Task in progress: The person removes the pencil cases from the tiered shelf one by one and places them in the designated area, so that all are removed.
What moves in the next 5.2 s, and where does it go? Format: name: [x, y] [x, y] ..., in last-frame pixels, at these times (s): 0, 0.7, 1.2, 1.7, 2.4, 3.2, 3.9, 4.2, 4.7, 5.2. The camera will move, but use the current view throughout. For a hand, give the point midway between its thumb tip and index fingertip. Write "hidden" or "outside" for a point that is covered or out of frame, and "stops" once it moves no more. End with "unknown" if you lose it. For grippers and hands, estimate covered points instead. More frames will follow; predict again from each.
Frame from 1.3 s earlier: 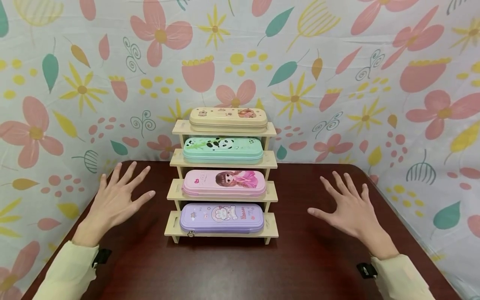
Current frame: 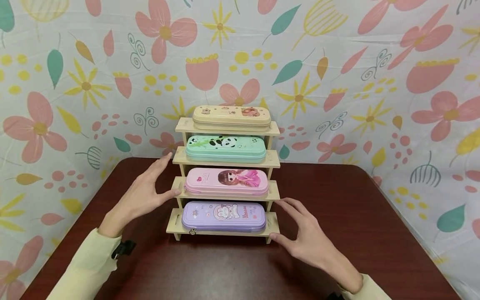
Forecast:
purple pencil case: [223, 217] [223, 217] [223, 217] [223, 217] [224, 217] [225, 220] [226, 221] [227, 222] [238, 221] [261, 215]
right hand: [281, 217] [266, 223] [265, 221] [262, 217] [259, 219] [258, 221] [260, 221] [262, 220] [273, 218] [298, 212]

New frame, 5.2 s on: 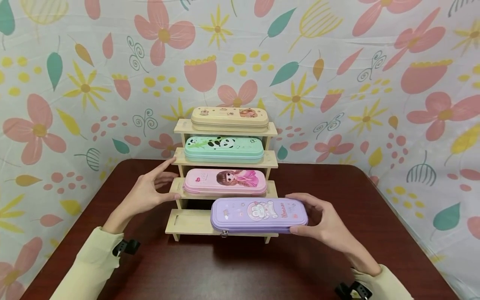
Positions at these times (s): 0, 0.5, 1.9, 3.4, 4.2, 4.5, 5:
purple pencil case: [259, 215] [291, 195] [327, 188] [323, 190] [321, 184] stops
right hand: [296, 212] [330, 196] [357, 187] [352, 189] [350, 183] stops

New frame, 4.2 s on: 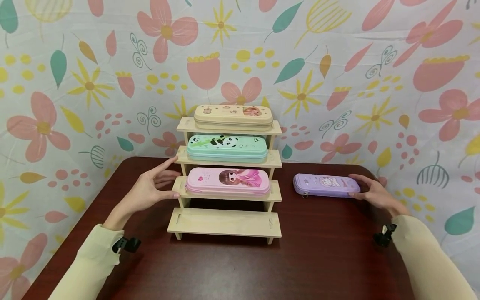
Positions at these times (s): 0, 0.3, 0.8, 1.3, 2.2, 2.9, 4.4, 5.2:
right hand: [357, 184] [355, 184] [355, 184] [354, 179] [304, 184] [275, 185] [265, 184] [263, 184]

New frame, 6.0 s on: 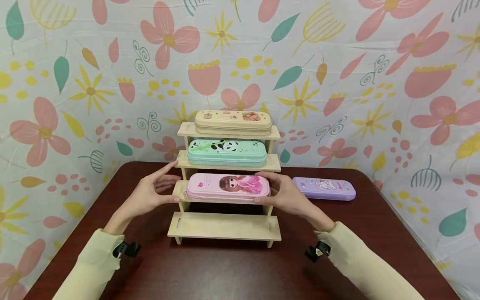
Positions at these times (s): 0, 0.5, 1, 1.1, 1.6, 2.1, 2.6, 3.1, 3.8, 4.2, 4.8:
pink pencil case with girl picture: [228, 187] [230, 188] [235, 189] [237, 190] [249, 191] [272, 192] [294, 196] [318, 199] [345, 203] [347, 210] [337, 213]
right hand: [261, 188] [263, 189] [269, 189] [270, 190] [284, 192] [309, 193] [331, 197] [356, 200] [382, 204] [382, 211] [370, 212]

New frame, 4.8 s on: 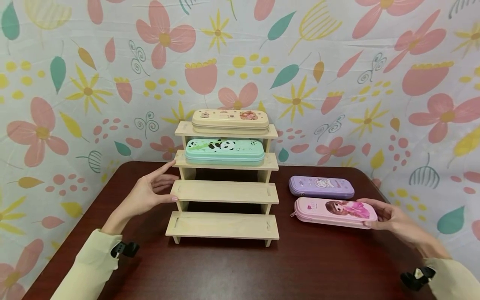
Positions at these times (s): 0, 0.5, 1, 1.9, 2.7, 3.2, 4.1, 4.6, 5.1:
right hand: [368, 211] [365, 209] [361, 207] [361, 203] [362, 204] [366, 202] [330, 187] [301, 173] [277, 157]

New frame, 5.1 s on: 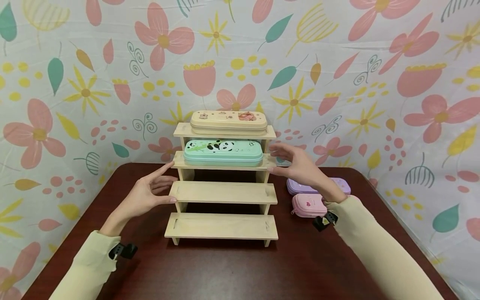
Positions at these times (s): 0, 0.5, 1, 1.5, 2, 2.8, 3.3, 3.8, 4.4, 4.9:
mint green panda pencil case: [223, 152] [223, 152] [223, 152] [223, 152] [224, 153] [225, 153] [226, 153] [226, 155] [231, 160] [240, 168]
right hand: [276, 158] [264, 153] [262, 151] [259, 150] [260, 152] [258, 153] [257, 154] [259, 154] [264, 159] [275, 166]

